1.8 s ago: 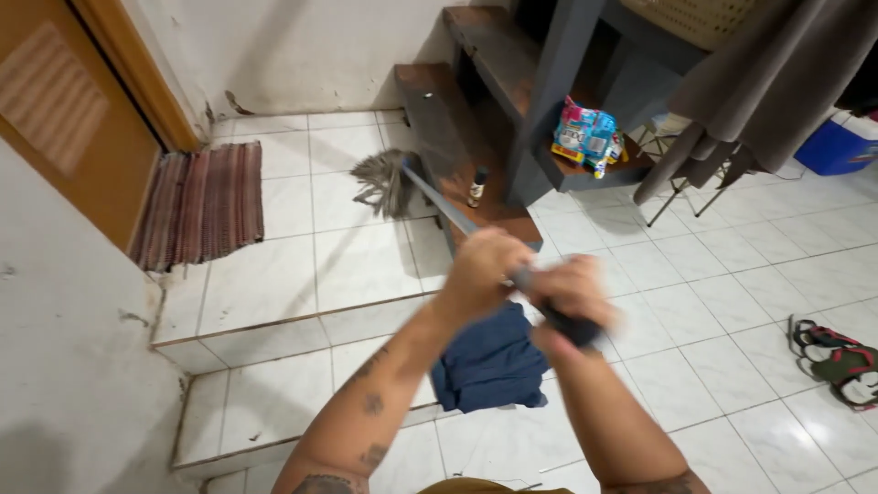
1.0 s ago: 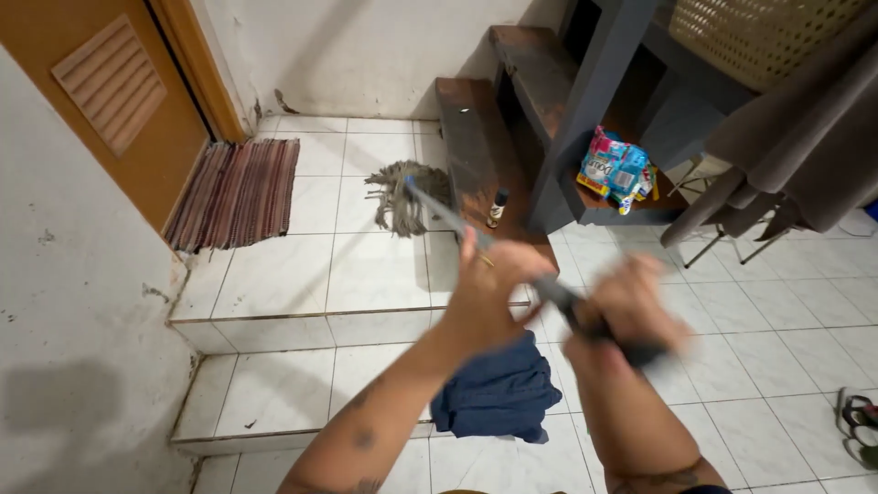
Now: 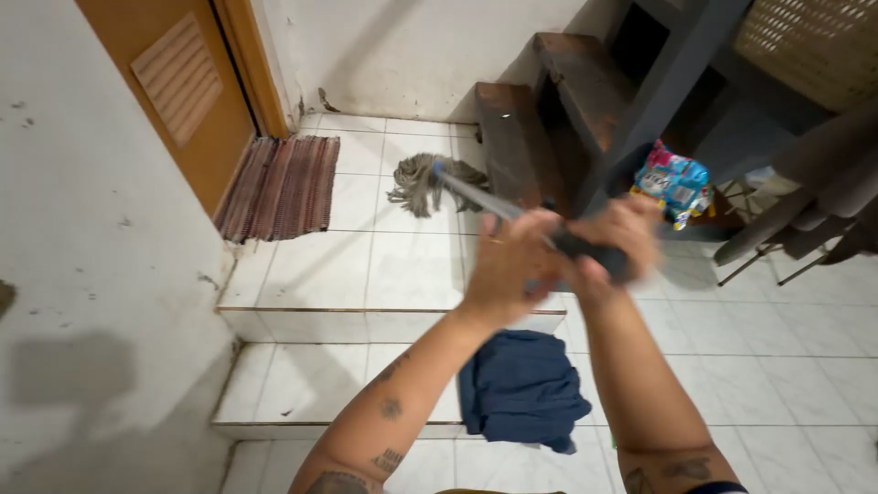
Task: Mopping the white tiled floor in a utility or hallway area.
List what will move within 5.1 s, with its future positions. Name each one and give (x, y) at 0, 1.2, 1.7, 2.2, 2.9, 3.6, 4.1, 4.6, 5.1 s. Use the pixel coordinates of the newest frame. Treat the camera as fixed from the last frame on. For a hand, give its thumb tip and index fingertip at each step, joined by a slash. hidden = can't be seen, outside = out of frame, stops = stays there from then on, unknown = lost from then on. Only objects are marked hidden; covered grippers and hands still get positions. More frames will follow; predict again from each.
grey string mop with long handle: (477, 198) (404, 187) (444, 256) (403, 181) (333, 176) (302, 214) (293, 191) (318, 214) (382, 272)
left hand: (550, 282)/(550, 239) (431, 269)/(431, 242) (548, 363)/(541, 329) (455, 304)/(418, 253) (392, 278)/(370, 229) (362, 334)/(360, 307) (340, 290)/(327, 253) (367, 310)/(365, 296) (489, 383)/(483, 381)
right hand: (580, 262)/(586, 230) (420, 290)/(425, 263) (485, 271)/(497, 249) (430, 260)/(433, 233) (366, 252)/(380, 238) (393, 325)/(403, 318) (294, 314)/(306, 297) (317, 359)/(329, 345) (452, 474)/(461, 466)

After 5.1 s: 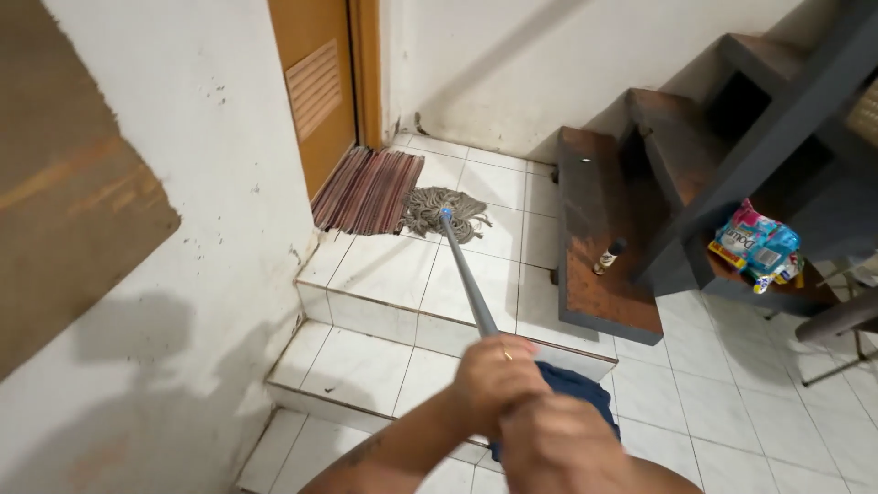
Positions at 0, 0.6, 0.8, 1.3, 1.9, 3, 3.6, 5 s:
grey string mop with long handle: (464, 270) (444, 259) (417, 256) (384, 200) (383, 216) (436, 221) (400, 196) (465, 234)
left hand: (540, 388)/(535, 386) (495, 348)/(504, 330) (506, 372)/(521, 355) (399, 300)/(402, 262) (421, 305)/(428, 294) (474, 307)/(479, 275) (466, 286)/(454, 277) (491, 331)/(495, 312)
right hand: (500, 450)/(511, 444) (446, 384)/(465, 384) (429, 439)/(458, 434) (370, 295)/(379, 289) (354, 314)/(368, 320) (448, 293)/(461, 287) (417, 270)/(420, 275) (472, 332)/(474, 334)

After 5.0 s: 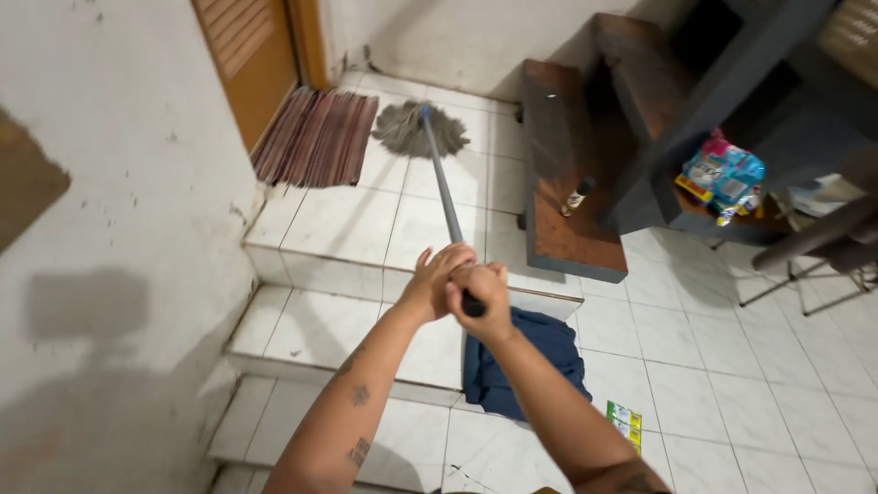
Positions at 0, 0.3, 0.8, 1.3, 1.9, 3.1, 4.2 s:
grey string mop with long handle: (440, 178) (464, 170) (407, 140) (290, 120) (309, 133) (527, 177) (451, 162)
left hand: (470, 280)/(474, 260) (504, 257)/(506, 224) (425, 259)/(403, 185) (317, 211)/(309, 173) (303, 246)/(309, 220) (557, 275)/(541, 247) (475, 264)/(477, 223)
right hand: (451, 284)/(454, 286) (497, 253)/(506, 260) (412, 211)/(419, 202) (304, 189)/(306, 183) (328, 198)/(334, 190) (520, 250)/(516, 228) (449, 242)/(457, 225)

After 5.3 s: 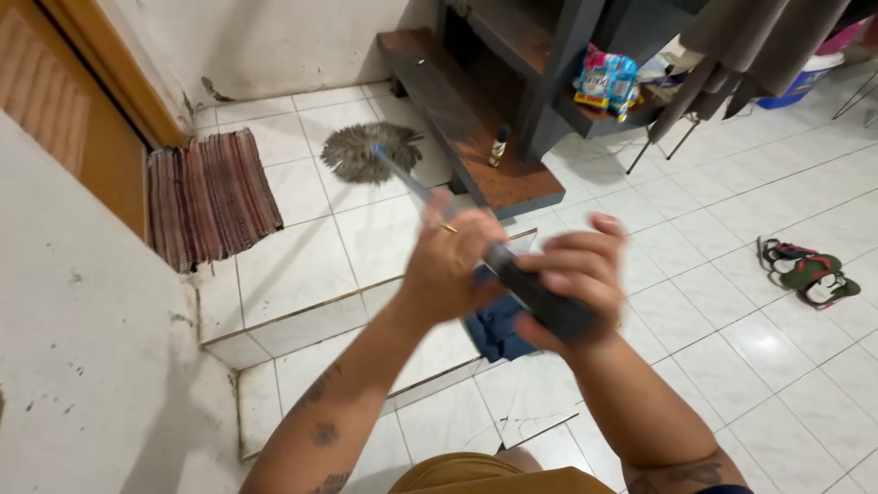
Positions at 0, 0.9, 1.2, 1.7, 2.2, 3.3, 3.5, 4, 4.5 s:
grey string mop with long handle: (414, 185) (597, 167) (540, 153) (514, 154) (397, 184) (389, 175) (436, 171) (482, 173) (492, 162)
left hand: (509, 270)/(497, 236) (631, 233)/(630, 213) (560, 224)/(562, 204) (570, 221)/(573, 202) (505, 285)/(493, 253) (442, 248)/(437, 232) (502, 241)/(492, 217) (528, 238)/(527, 215) (567, 229)/(550, 184)
right hand: (506, 323)/(544, 278) (686, 268)/(701, 236) (611, 236)/(627, 216) (642, 247)/(630, 213) (524, 318)/(543, 289) (456, 292)/(451, 261) (538, 276)/(534, 242) (571, 270)/(559, 238) (604, 257)/(596, 208)

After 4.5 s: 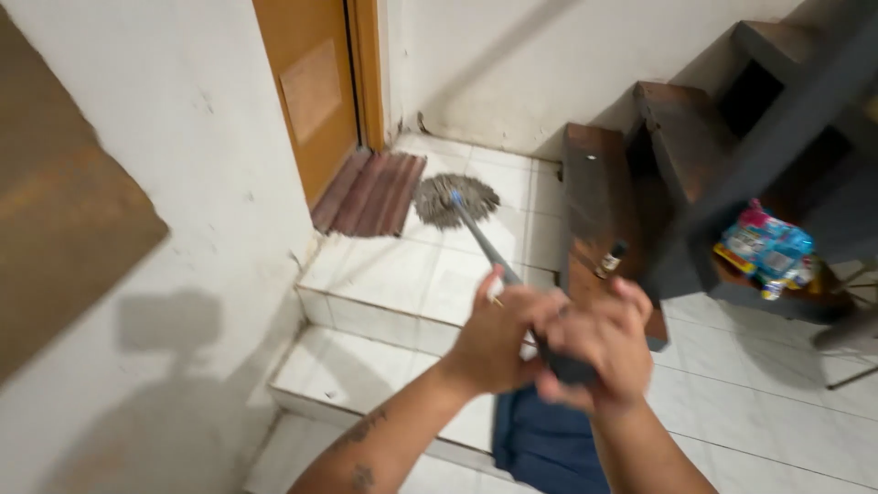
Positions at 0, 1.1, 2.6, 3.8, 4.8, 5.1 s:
grey string mop with long handle: (484, 243) (376, 182) (445, 242) (404, 192) (555, 271) (526, 232)
left hand: (547, 346)/(541, 292) (420, 248)/(421, 236) (506, 376)/(511, 349) (421, 293)/(419, 284) (708, 416)/(688, 402) (563, 340)/(566, 333)
right hand: (525, 376)/(546, 329) (343, 264)/(362, 229) (438, 278)/(444, 264) (412, 270)/(411, 262) (524, 338)/(530, 320) (516, 295)/(527, 295)

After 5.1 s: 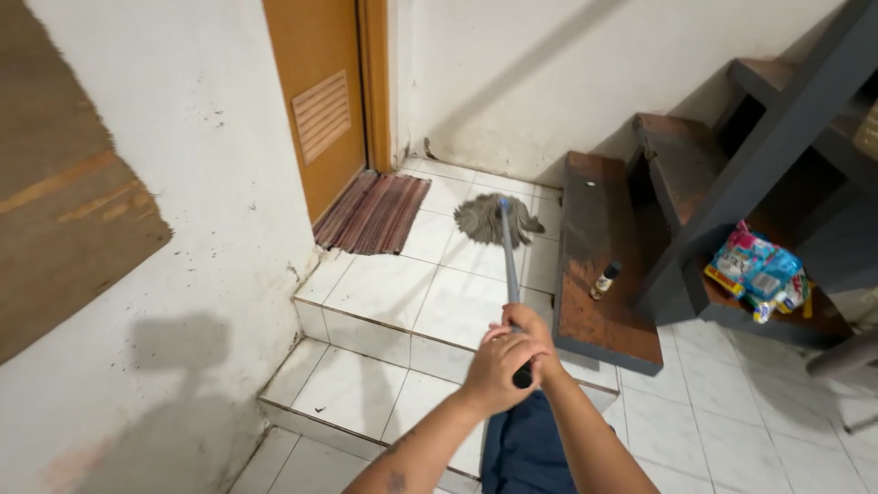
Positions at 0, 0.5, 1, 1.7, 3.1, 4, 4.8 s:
grey string mop with long handle: (509, 258) (435, 256) (436, 205) (499, 224) (442, 209) (441, 214) (528, 302)
left hand: (538, 364)/(540, 357) (458, 327)/(453, 315) (452, 255)/(446, 247) (568, 276)/(574, 258) (448, 297)/(443, 296) (480, 311)/(459, 306) (617, 424)/(600, 425)
right hand: (499, 319)/(509, 320) (420, 317)/(421, 308) (432, 260)/(435, 250) (559, 274)/(530, 266) (422, 258)/(433, 266) (428, 265)/(444, 275) (518, 352)/(535, 357)

